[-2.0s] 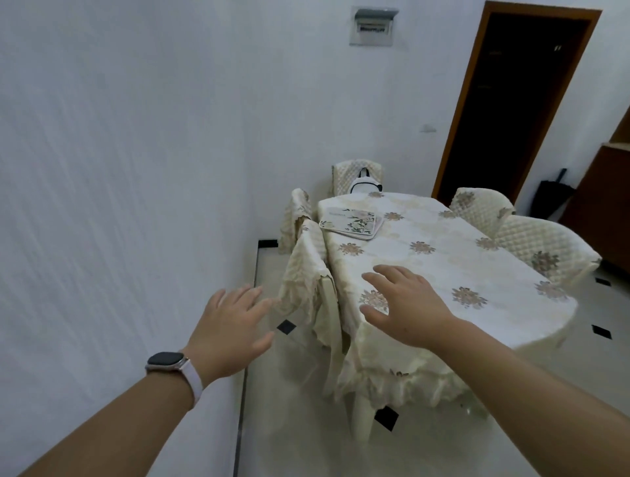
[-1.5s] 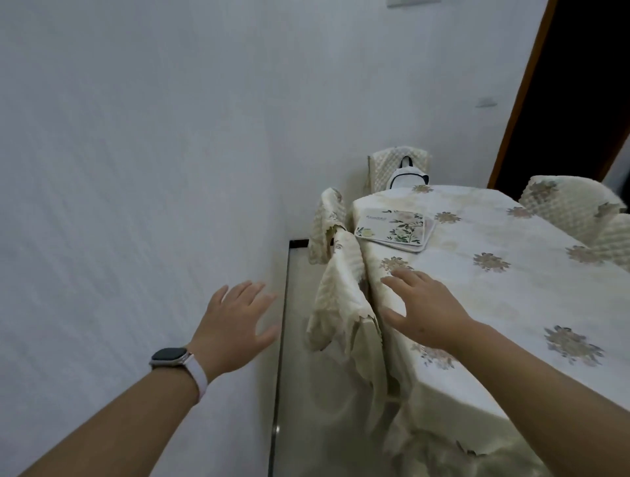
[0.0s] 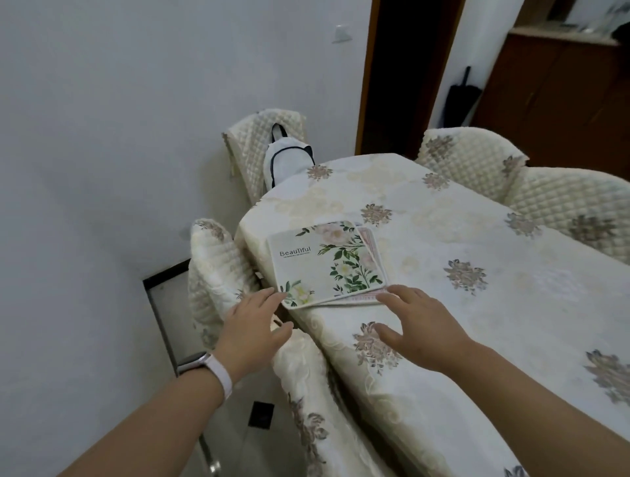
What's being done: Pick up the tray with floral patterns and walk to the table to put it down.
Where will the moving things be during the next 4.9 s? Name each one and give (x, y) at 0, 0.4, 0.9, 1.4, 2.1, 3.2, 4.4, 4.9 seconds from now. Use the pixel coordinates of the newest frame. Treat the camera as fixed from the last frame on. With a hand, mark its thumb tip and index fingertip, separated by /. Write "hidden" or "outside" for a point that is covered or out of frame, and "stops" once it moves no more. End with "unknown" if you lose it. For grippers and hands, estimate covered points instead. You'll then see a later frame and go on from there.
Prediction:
white floral tray printed "Beautiful": (326, 263) (326, 263) (324, 265) (325, 278) (332, 282) (507, 360) outside outside
left hand: (289, 320)/(285, 291) (288, 306)/(281, 285) (287, 270)/(281, 266) (284, 266)/(280, 270) (285, 268)/(289, 259) (458, 340)/(461, 325) outside outside
right hand: (375, 322)/(375, 291) (381, 308)/(383, 282) (361, 274)/(371, 266) (353, 254)/(368, 253) (364, 261)/(367, 255) outside outside outside

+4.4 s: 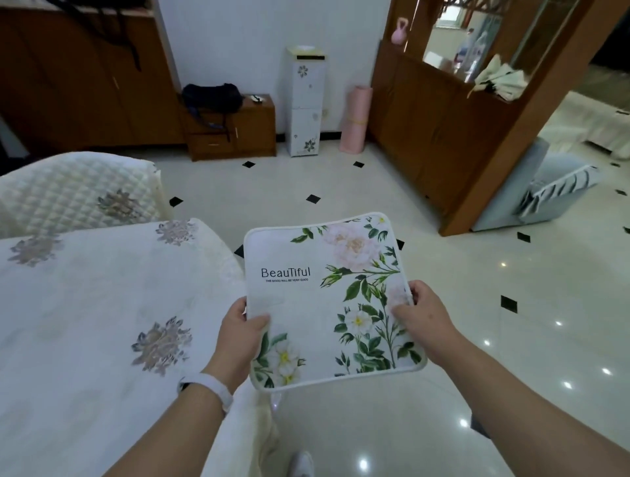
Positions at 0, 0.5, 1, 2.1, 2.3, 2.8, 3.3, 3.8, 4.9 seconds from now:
white floral tray printed "Beautiful": (332, 300) (332, 213) (332, 168) (238, 99) (222, 90) (180, 85) (122, 69) (26, 74) outside
left hand: (268, 318)/(265, 303) (282, 230)/(281, 216) (290, 182)/(290, 170) (211, 118)/(207, 110) (195, 110)/(191, 103) (160, 106)/(154, 99) (112, 92)/(101, 86) (18, 104)/(1, 98) outside
right hand: (396, 305)/(396, 297) (384, 224)/(385, 217) (369, 176)/(369, 169) (268, 99)/(265, 91) (253, 90)/(250, 83) (206, 81)/(201, 76) (139, 62)/(134, 58) (47, 64)/(39, 57) outside

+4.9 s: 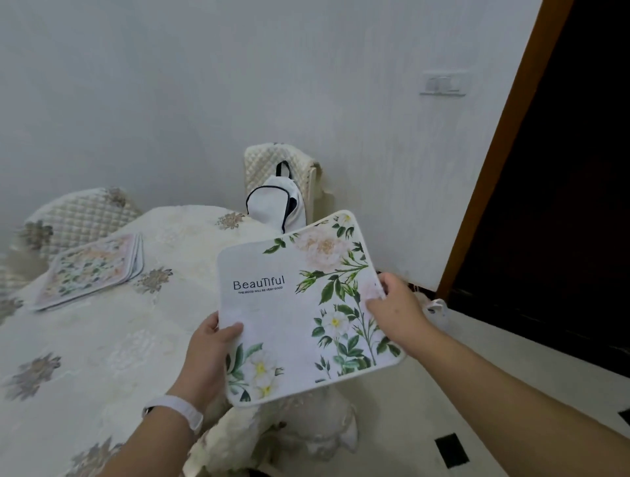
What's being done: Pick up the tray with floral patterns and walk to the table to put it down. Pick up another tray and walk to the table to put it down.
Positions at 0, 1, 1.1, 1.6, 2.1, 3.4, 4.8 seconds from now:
white floral tray printed "Beautiful": (306, 307) (207, 295) (204, 298) (205, 311) (211, 318) (206, 306) hidden
left hand: (240, 328)/(243, 316) (162, 331)/(159, 322) (161, 334)/(159, 326) (172, 346)/(168, 340) (187, 357)/(163, 358) (199, 354)/(170, 347) unknown
right hand: (368, 296)/(364, 287) (250, 266)/(246, 261) (246, 268)/(243, 265) (241, 278)/(239, 279) (257, 292)/(254, 282) (245, 294)/(241, 288) unknown

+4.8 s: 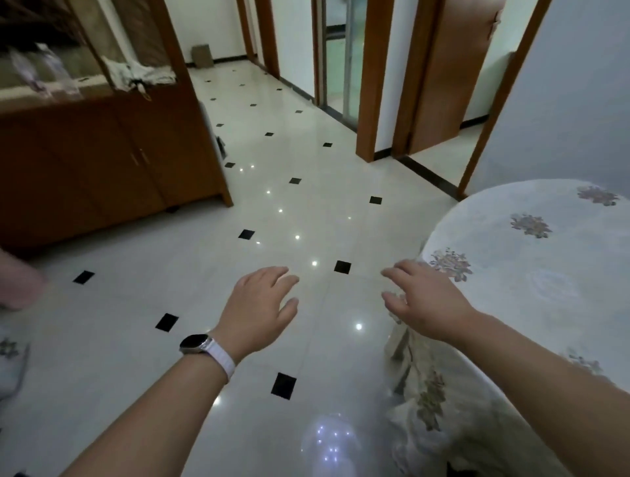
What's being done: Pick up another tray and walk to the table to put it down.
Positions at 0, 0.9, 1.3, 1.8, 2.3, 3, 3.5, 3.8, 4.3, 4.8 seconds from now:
left hand: (292, 301)/(292, 286) (301, 171)/(301, 166) (317, 142)/(318, 140) (350, 106)/(355, 107) (392, 100)/(397, 102) (475, 90)/(480, 93) (519, 83)/(524, 89) (548, 84)/(555, 91) (629, 96)/outside outside
right hand: (383, 290)/(382, 268) (344, 161)/(345, 156) (359, 138)/(363, 135) (381, 106)/(389, 105) (425, 107)/(433, 108) (515, 100)/(526, 103) (550, 90)/(561, 94) (582, 84)/(596, 88) outside outside

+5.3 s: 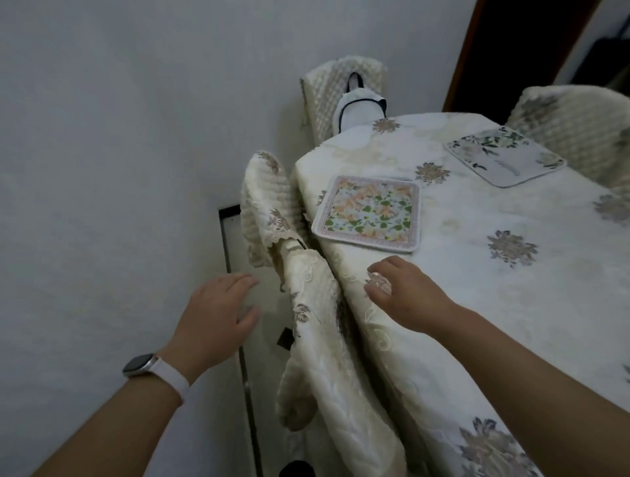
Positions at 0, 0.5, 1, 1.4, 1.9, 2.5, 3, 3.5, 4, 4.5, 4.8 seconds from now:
pink-bordered tray with peach flowers and green leaves: (369, 211) (369, 211) (369, 211) (372, 211) (372, 223) (372, 221) (404, 216) (495, 280) outside outside outside
left hand: (256, 308)/(253, 286) (289, 235)/(297, 224) (311, 221)/(319, 207) (329, 206)/(328, 199) (331, 202)/(328, 202) (330, 202)/(335, 197) (350, 186)/(355, 179) (422, 233)/(432, 223) outside outside outside
right hand: (366, 284)/(368, 268) (364, 265)/(373, 259) (387, 262)/(395, 258) (392, 243)/(405, 241) (396, 233)/(412, 231) (400, 224)/(404, 221) (423, 224)/(428, 221) (539, 334)/(550, 329) outside outside outside

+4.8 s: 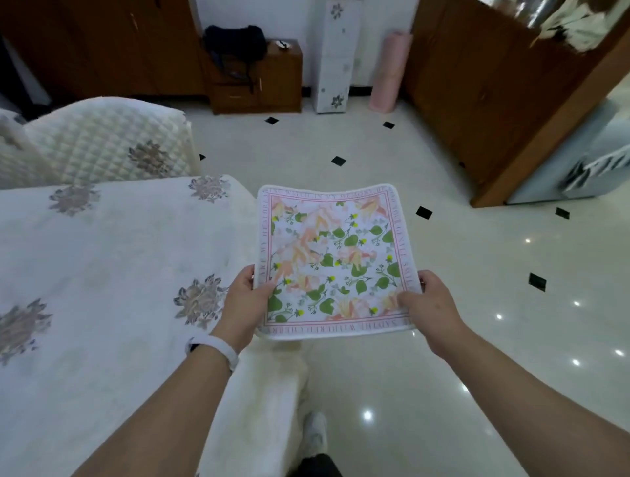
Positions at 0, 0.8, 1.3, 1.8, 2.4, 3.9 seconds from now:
pink-bordered tray with peach flowers and green leaves: (335, 262) (325, 170) (335, 114) (292, 86) (237, 39) (2, 26)
left hand: (272, 282)/(273, 270) (283, 191)/(282, 181) (307, 128)/(304, 120) (269, 106)/(264, 102) (217, 59)/(213, 52) (20, 70)/(4, 68)
right hand: (400, 299)/(400, 283) (380, 181)/(377, 172) (383, 117)/(378, 110) (334, 84)/(330, 79) (275, 37)/(271, 30) (42, 26)/(32, 19)

